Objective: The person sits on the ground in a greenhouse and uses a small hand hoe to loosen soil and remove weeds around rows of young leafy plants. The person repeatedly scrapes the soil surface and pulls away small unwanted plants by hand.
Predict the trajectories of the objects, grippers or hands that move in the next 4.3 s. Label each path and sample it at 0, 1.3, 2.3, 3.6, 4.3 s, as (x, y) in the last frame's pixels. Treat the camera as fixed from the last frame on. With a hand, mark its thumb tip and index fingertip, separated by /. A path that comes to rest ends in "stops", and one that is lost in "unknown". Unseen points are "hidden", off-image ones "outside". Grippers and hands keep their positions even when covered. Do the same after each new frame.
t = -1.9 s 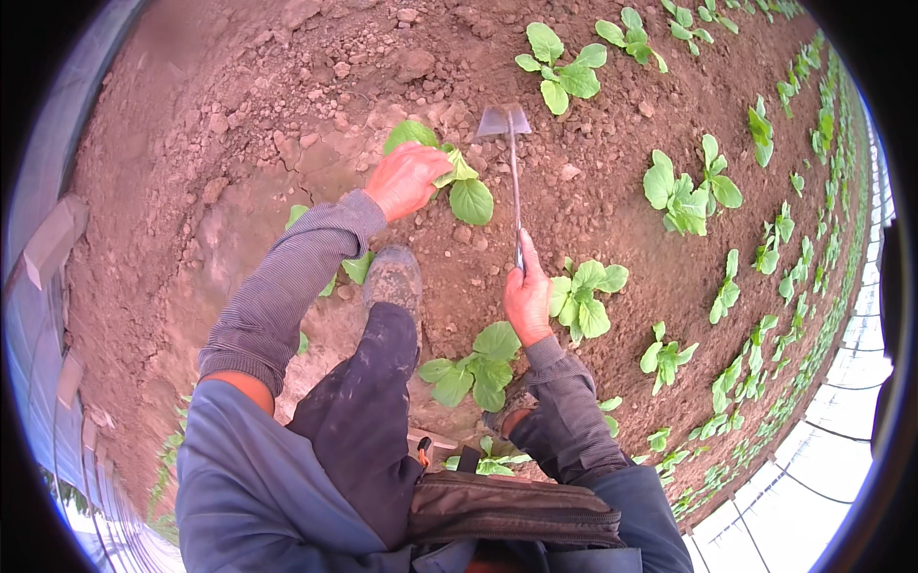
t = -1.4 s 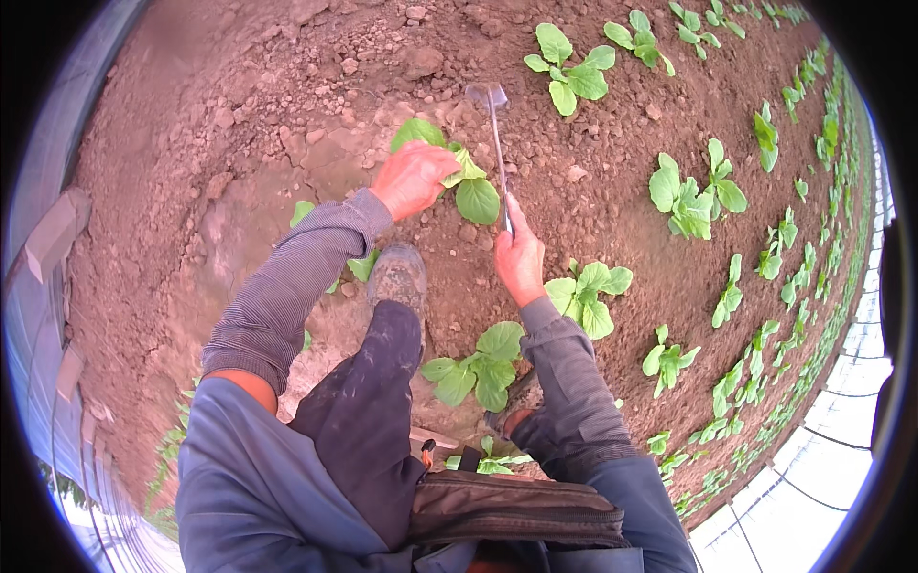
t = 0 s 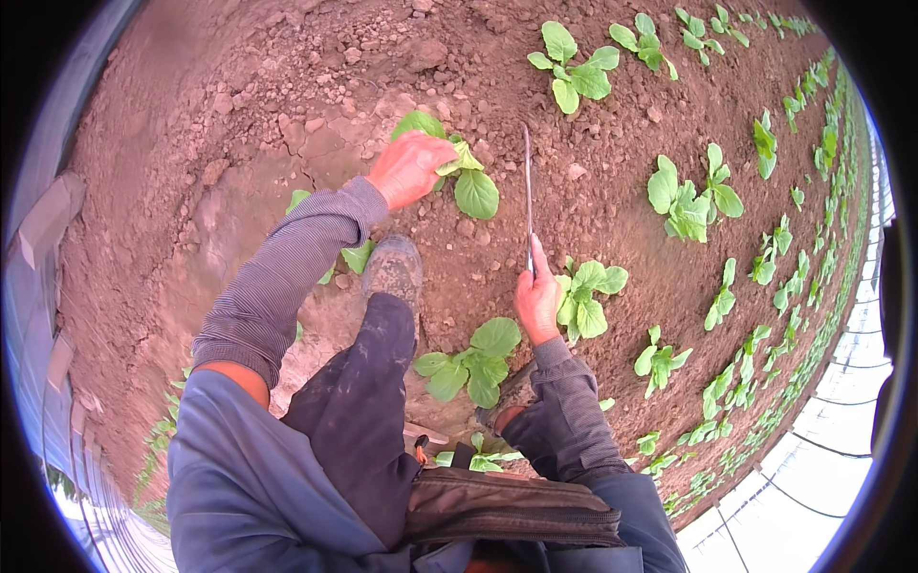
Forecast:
small metal hand hoe: (528, 198) (491, 148) (526, 165) (536, 195) (537, 194)
left hand: (436, 170)/(453, 158) (444, 167)/(449, 123) (455, 158)/(441, 129) (461, 179)/(461, 151) (485, 214)/(485, 182)
right hand: (528, 266)/(538, 230) (508, 218)/(507, 178) (532, 236)/(535, 198) (531, 269)/(541, 231) (533, 268)/(544, 230)

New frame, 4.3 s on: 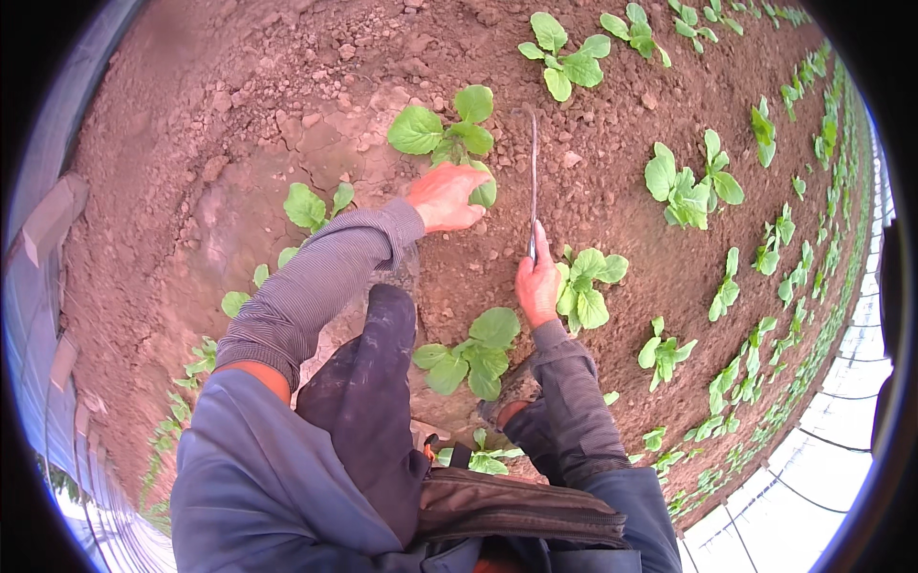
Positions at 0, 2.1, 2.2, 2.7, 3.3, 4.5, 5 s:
small metal hand hoe: (534, 183) (524, 172) (522, 172) (523, 171) (506, 203) (519, 223) (443, 244)
leafy green seedling: (453, 139) (453, 139) (453, 139) (453, 139) (452, 112) (449, 104) (490, 111)
left hand: (481, 203)/(480, 172) (461, 158)/(458, 144) (465, 166)/(462, 146) (423, 151)/(409, 126) (473, 143)/(427, 105) (460, 118)/(451, 109) (487, 128)/(469, 123)
right hand: (531, 257)/(541, 219) (509, 246)/(523, 216) (508, 246)/(522, 216) (511, 243)/(526, 210) (505, 279)/(514, 238) (504, 300)/(519, 262) (467, 311)/(462, 272)

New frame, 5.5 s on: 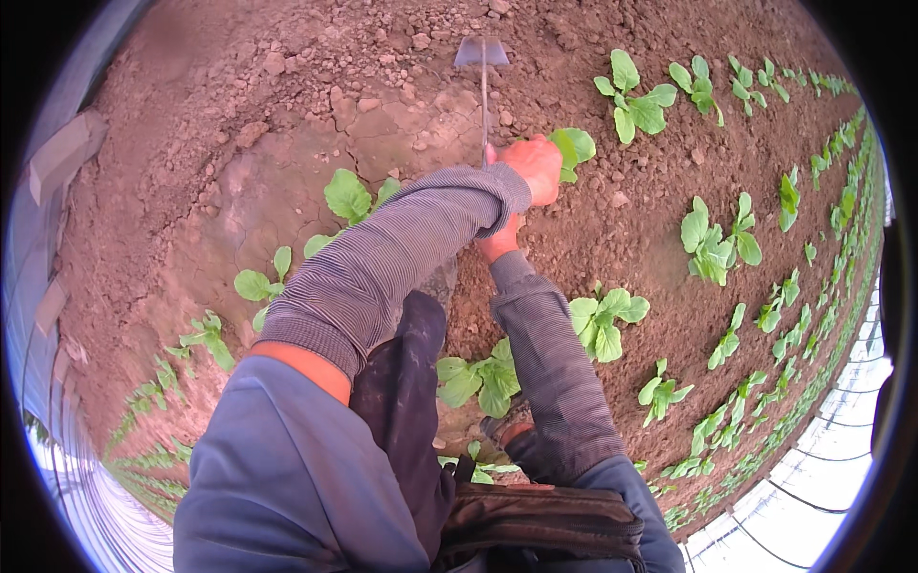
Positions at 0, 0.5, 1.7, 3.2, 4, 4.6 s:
small metal hand hoe: (485, 122) (472, 161) (510, 139) (489, 213) (483, 210) (499, 235)
leafy green seedling: (569, 152) (573, 152) (572, 154) hidden (547, 162) (551, 158)
left hand: (546, 184)/(537, 161) (555, 183)/(546, 154) (558, 190)/(554, 158) (569, 147)/(557, 133) (563, 145)/(547, 128) (561, 149)/(544, 126)
right hand: (470, 192)/(479, 176) (487, 260)/(490, 222) (501, 233)/(505, 215) (500, 287)/(502, 249) (503, 280)/(498, 244) (515, 308)/(513, 272)

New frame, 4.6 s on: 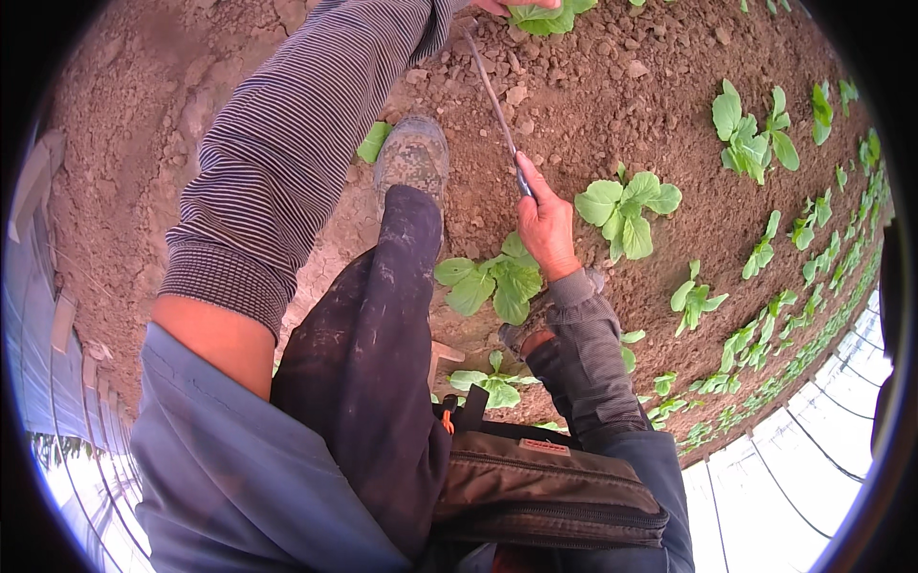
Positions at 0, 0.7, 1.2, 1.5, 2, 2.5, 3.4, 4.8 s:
small metal hand hoe: (498, 112) (509, 129) (517, 129) (512, 119) (505, 139) (541, 216) (478, 218) (457, 228)
leafy green seedling: (548, 16) (552, 16) (556, 10) (556, 9) (525, 18) stops
left hand: (559, 8)/outside (556, 2)/(540, 0) (551, 2)/outside (541, 11)/outside (428, 73)/(416, 30) (361, 260)/(380, 225) (380, 534)/(398, 551) (332, 513)/(349, 508)
right hand: (526, 197)/(519, 154) (530, 233)/(530, 189) (524, 229)/(528, 186) (527, 221)/(531, 177) (516, 232)/(517, 190) (523, 290)/(536, 256) (486, 286)/(489, 250) (465, 294)/(467, 259)

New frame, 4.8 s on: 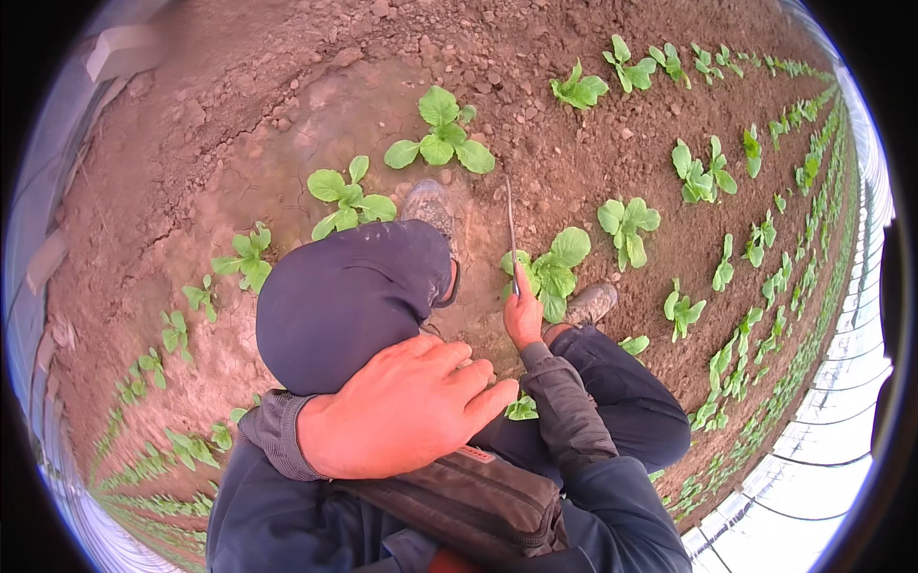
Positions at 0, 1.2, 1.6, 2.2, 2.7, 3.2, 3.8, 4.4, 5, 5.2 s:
small metal hand hoe: (512, 236) (500, 271) (550, 165) (499, 211) (534, 226) (516, 279) (520, 273) (527, 127) (488, 102) (478, 78)
left hand: (468, 417)/(504, 386) (460, 424)/(508, 386) (482, 431)/(520, 397) (477, 416)/(511, 382) (461, 414)/(503, 376) (463, 425)/(511, 387) (484, 427)/(527, 395) (474, 422)/(506, 393) (464, 413)/(499, 384) (456, 409)/(494, 378)
right hand: (514, 294)/(518, 262) (507, 332)/(510, 300) (540, 228)/(548, 196) (497, 267)/(503, 235) (533, 281)/(536, 253) (526, 337)/(526, 306) (524, 327)/(529, 296) (518, 191)/(525, 161) (484, 167)/(490, 134) (483, 135)/(486, 105)

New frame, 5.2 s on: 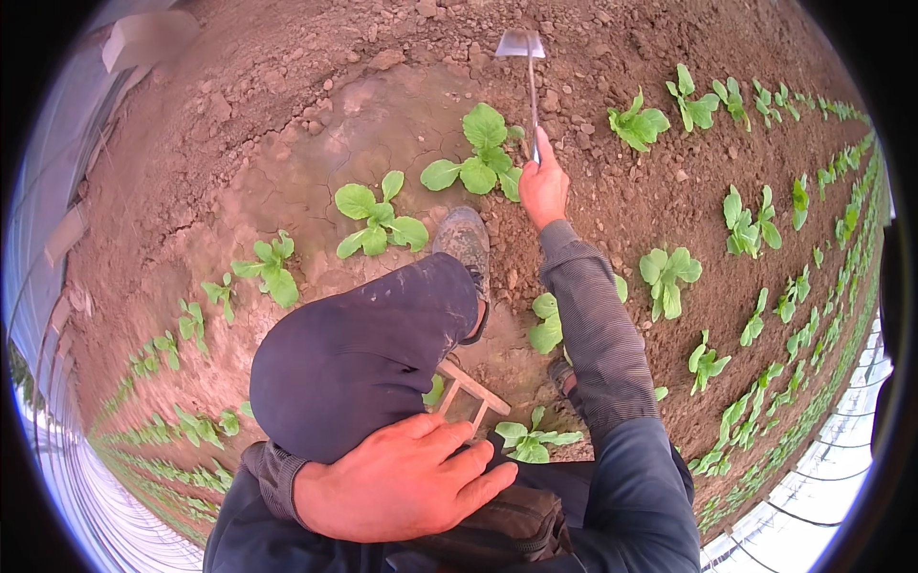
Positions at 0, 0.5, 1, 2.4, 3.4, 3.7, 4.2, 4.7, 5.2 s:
small metal hand hoe: (534, 97) (496, 175) (480, 176) (465, 119) (458, 173) (452, 185) (472, 172) (477, 150) (490, 162)
left hand: (462, 490)/(506, 466) (463, 486)/(503, 462) (458, 494)/(500, 468) (454, 490)/(494, 464) (447, 496)/(484, 472) (450, 498)/(489, 474) (456, 504)/(497, 477) (456, 500)/(497, 476) (473, 497)/(514, 473)
right hand: (532, 162)/(539, 128) (500, 231)/(503, 196) (494, 239)/(492, 205) (480, 194)/(479, 153) (482, 238)/(476, 201) (487, 252)/(477, 216) (502, 239)/(494, 205) (505, 223)/(498, 188) (507, 241)/(505, 204)

